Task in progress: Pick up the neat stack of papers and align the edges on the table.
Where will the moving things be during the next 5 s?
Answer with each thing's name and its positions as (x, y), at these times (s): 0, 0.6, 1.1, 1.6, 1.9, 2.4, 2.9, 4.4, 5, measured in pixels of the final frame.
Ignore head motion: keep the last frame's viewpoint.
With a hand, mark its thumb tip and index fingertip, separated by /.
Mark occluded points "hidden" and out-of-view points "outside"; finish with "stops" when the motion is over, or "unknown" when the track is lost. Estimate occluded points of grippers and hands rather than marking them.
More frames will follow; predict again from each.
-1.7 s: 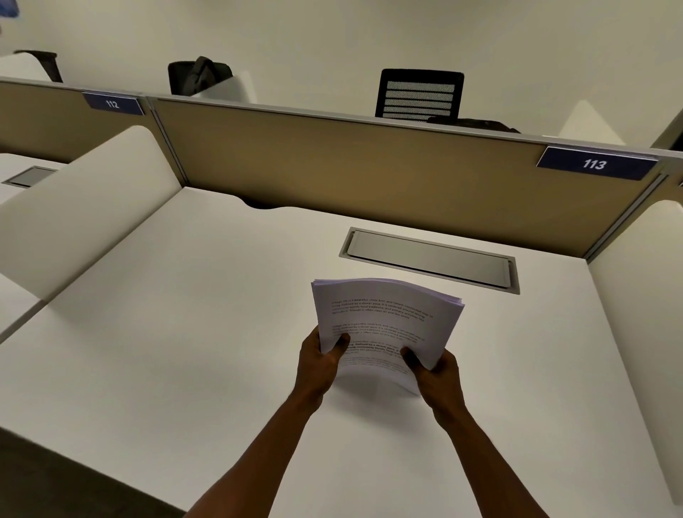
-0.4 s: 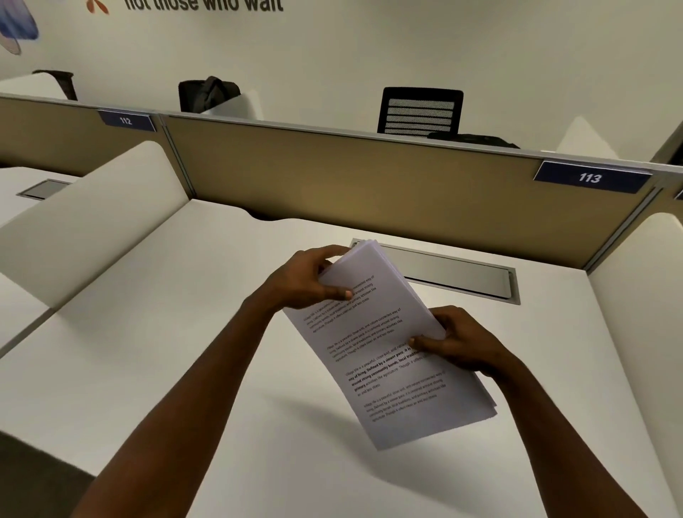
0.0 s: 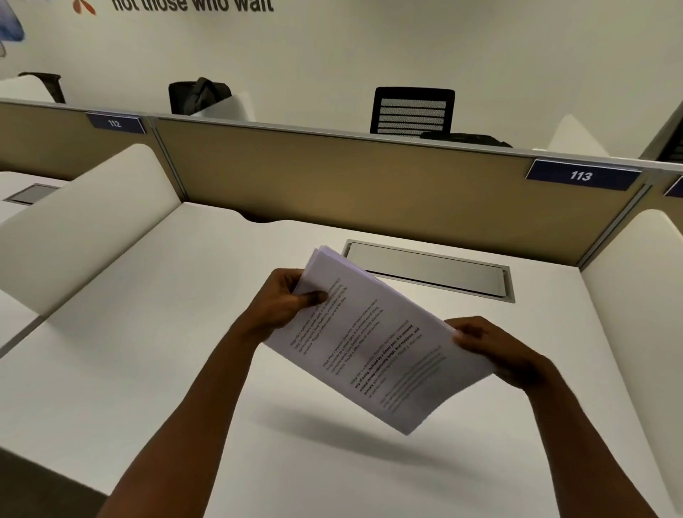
stack of printed white papers: (374, 342) (373, 342) (372, 350) (373, 351) (373, 354) (374, 338) (360, 316) (362, 337) (373, 322)
left hand: (325, 292)/(329, 286) (312, 324)/(313, 316) (320, 344)/(320, 332) (319, 348)/(319, 337) (315, 343)/(313, 333) (342, 303)/(341, 277) (316, 295)/(321, 292) (322, 337)/(326, 328) (334, 287)/(329, 238)
right hand: (448, 331)/(426, 335) (419, 343)/(424, 332) (412, 370)/(421, 354) (414, 369)/(422, 353) (418, 357)/(421, 350) (409, 323)/(406, 320) (446, 310)/(420, 290) (389, 351)/(389, 342) (391, 315)/(384, 314)

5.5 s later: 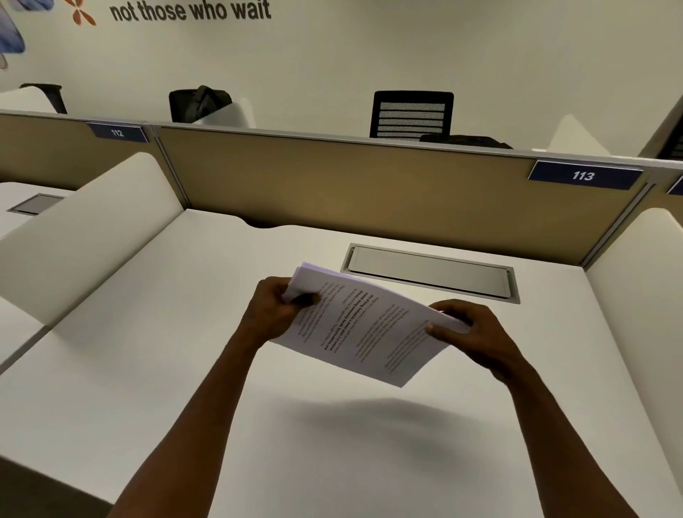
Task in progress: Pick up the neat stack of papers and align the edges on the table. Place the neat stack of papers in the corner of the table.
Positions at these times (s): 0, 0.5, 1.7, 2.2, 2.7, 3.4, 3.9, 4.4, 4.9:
stack of printed white papers: (365, 326) (363, 330) (354, 344) (352, 329) (315, 329) (267, 321) (217, 301) (171, 279) (166, 239)
left hand: (316, 295)/(317, 298) (308, 323)/(311, 321) (305, 346)/(302, 343) (295, 317)/(254, 279) (275, 300)/(280, 299) (226, 312)/(221, 307) (180, 299)/(174, 279) (133, 275)/(142, 257) (136, 225)/(139, 214)
right hand: (428, 327)/(428, 314) (413, 342)/(416, 330) (404, 350)/(407, 332) (391, 310)/(381, 296) (369, 235)/(345, 248) (310, 302)/(306, 296) (247, 277)/(244, 277) (196, 261)/(204, 258) (189, 237)/(190, 235)

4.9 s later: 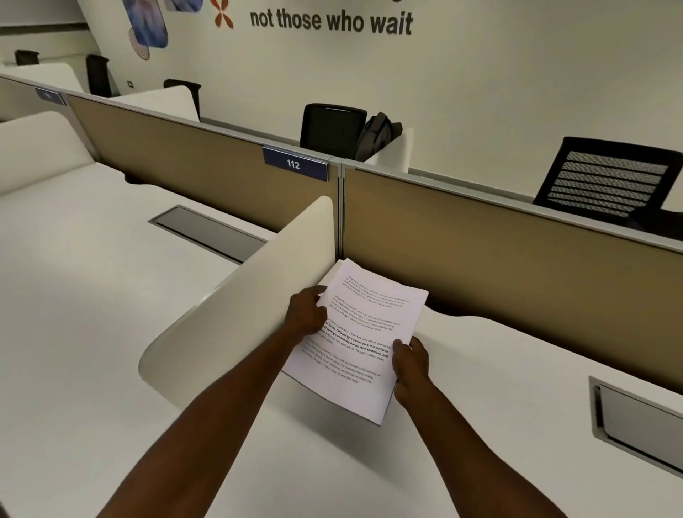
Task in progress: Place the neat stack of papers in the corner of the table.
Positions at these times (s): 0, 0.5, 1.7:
stack of printed white papers: (357, 335) (349, 309) (345, 310)
left hand: (323, 308)/(322, 288) (323, 287)/(322, 273) (334, 288)/(316, 283)
right hand: (393, 344)/(390, 337) (378, 315)/(373, 311) (379, 325)/(375, 322)

